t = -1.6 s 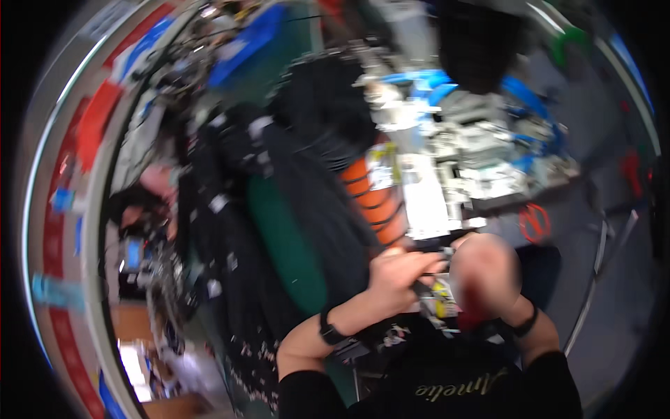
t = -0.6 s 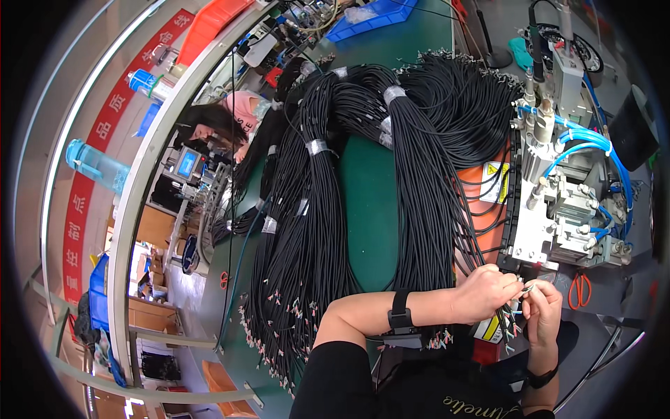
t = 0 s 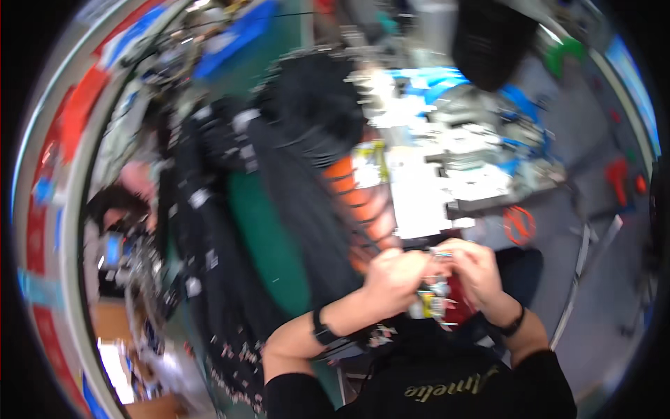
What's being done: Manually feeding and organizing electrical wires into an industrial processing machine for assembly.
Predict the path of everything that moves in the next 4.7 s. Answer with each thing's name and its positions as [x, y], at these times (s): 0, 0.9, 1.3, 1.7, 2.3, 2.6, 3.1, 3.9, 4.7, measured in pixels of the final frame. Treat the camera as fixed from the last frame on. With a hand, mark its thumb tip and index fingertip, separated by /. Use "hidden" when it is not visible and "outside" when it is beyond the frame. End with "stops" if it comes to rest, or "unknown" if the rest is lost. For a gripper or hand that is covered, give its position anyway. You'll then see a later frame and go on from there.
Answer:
bunch of black cables with colored wire ends: [429, 288] [416, 287] [417, 292] [417, 290] [415, 290] [416, 291] [421, 297] [416, 292] [416, 290]
left hand: [426, 285]/[436, 267] [423, 282]/[420, 272] [424, 278]/[422, 272] [423, 277]/[420, 271] [425, 277]/[421, 272] [426, 277]/[422, 274] [424, 284]/[426, 278] [428, 285]/[426, 277] [417, 285]/[431, 248]
right hand: [451, 253]/[438, 252] [440, 262]/[436, 249] [441, 260]/[429, 254] [442, 258]/[429, 255] [439, 263]/[429, 257] [441, 259]/[433, 256] [443, 264]/[440, 260] [440, 267]/[442, 264] [442, 260]/[447, 259]

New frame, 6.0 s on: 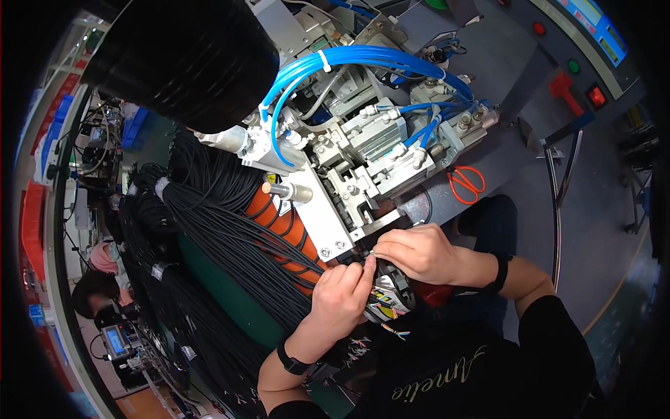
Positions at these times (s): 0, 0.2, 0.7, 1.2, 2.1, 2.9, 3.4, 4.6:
bunch of black cables with colored wire ends: [374, 301] [375, 299] [354, 313] [356, 304] [378, 281] [371, 277] [376, 298] [376, 297]
right hand: [384, 257]/[381, 250] [384, 255]/[381, 245] [386, 250]/[390, 246] [380, 270]/[370, 264] [396, 234]/[389, 244] [394, 244]/[385, 247] [379, 262]/[370, 251] [381, 263]/[378, 260]

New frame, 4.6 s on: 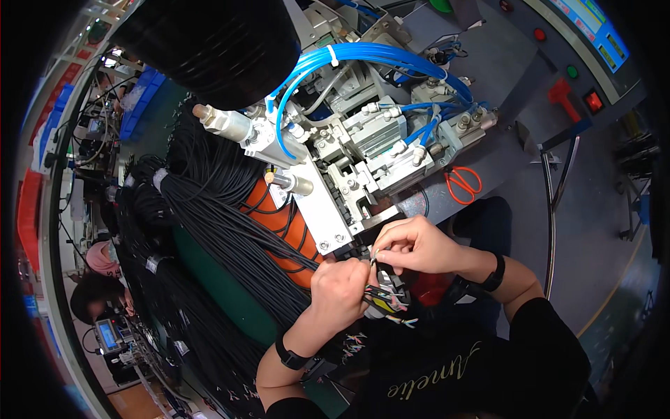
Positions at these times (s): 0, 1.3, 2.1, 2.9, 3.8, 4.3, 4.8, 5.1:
bunch of black cables with colored wire ends: [372, 293] [373, 294] [338, 302] [342, 276] [370, 297] [374, 298] [353, 293] [371, 295]
left hand: [376, 271]/[369, 274] [363, 282]/[369, 251] [336, 284]/[336, 258] [348, 262]/[334, 263] [370, 280]/[368, 273] [370, 284]/[366, 278] [372, 276]/[367, 278] [367, 279]/[367, 268]
right hand: [378, 260]/[374, 257] [381, 254]/[383, 249] [382, 245]/[385, 241] [375, 271]/[363, 257] [375, 271]/[365, 261] [380, 265]/[368, 254] [378, 261]/[372, 260] [380, 256]/[386, 253]

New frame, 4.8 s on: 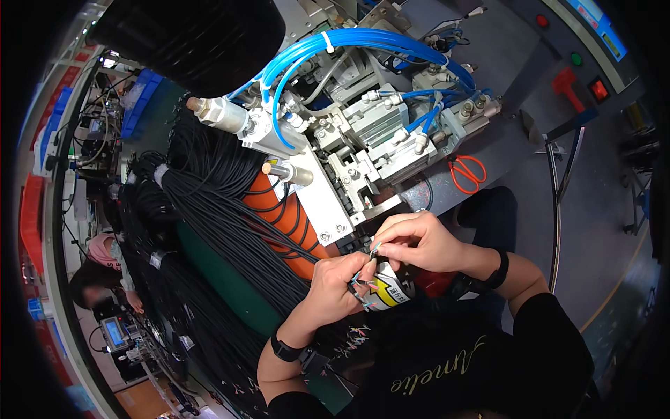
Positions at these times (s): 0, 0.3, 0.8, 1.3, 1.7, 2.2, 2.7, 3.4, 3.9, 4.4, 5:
bunch of black cables with colored wire ends: [356, 285] [375, 286] [371, 288] [383, 288] [384, 289] [354, 294] [349, 287] [351, 289] [361, 292] [367, 291] [377, 297]
left hand: [375, 268]/[370, 269] [370, 271]/[370, 259] [363, 276]/[369, 243] [366, 270]/[372, 241] [368, 270]/[372, 242] [351, 274]/[359, 245] [346, 271]/[346, 255] [368, 262]/[366, 246] [376, 266]/[373, 256] [373, 262]/[369, 259] [372, 270]/[373, 259]
right hand: [381, 252]/[375, 251] [383, 247]/[389, 244] [386, 245]/[389, 240] [383, 244]/[392, 242] [387, 245]/[392, 241] [381, 239]/[387, 236] [374, 284]/[360, 277] [384, 240]/[372, 241] [379, 263]/[365, 244] [384, 248]/[370, 246] [383, 251]/[391, 248]

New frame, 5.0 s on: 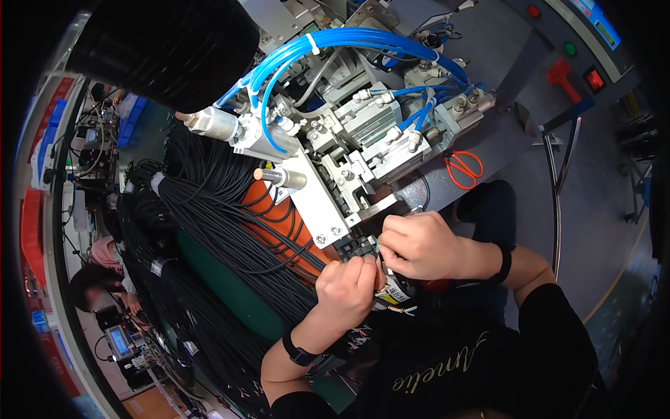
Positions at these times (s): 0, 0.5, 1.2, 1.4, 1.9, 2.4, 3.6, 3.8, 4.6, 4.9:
bunch of black cables with colored wire ends: [377, 296] [366, 293] [365, 296] [372, 297] [385, 278] [373, 265] [382, 256] [382, 259] stops
left hand: [371, 269]/[371, 259] [363, 278]/[366, 242] [364, 280]/[368, 246] [366, 275]/[373, 242] [371, 261]/[372, 237] [356, 250]/[347, 237] [381, 246]/[377, 241] [382, 246]/[377, 238] [385, 252]/[383, 242] [385, 250]/[378, 242]
right hand: [382, 251]/[389, 247] [381, 243]/[389, 240] [382, 244]/[381, 238] [384, 242]/[383, 236] [389, 231]/[391, 229] [394, 251]/[386, 246] [399, 220]/[394, 223] [404, 208]/[394, 221] [391, 232]/[390, 230] [393, 229]/[387, 225]

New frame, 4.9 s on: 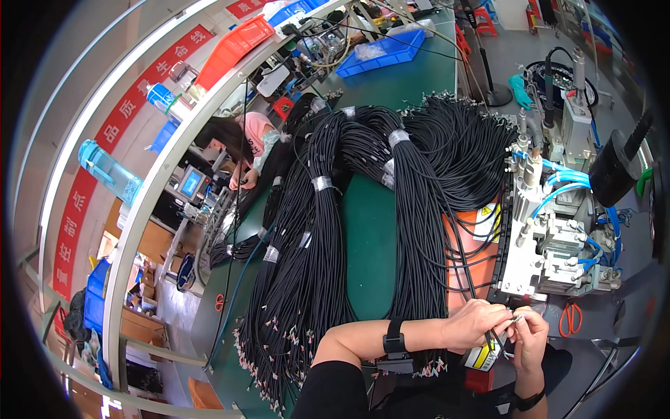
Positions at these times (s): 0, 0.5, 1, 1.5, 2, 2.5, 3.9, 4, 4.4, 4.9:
bunch of black cables with colored wire ends: [492, 335] [489, 339] [476, 335] [474, 338] [475, 334] [481, 348] stops
left hand: [504, 327]/[506, 319] [497, 328]/[496, 323] [496, 323]/[494, 321] [495, 327]/[491, 326] [493, 326]/[489, 325] [489, 336]/[487, 333] [482, 341]/[483, 335] [482, 341]/[482, 334] [491, 334]/[485, 331] [496, 330]/[487, 329]
right hand: [516, 319]/[515, 314] [512, 324]/[509, 317] [509, 318]/[499, 314] [505, 323]/[500, 316] [506, 320]/[502, 313] [505, 326]/[502, 322] [504, 328]/[505, 322] [504, 328]/[504, 324] [504, 323]/[507, 321] [504, 317]/[499, 320]

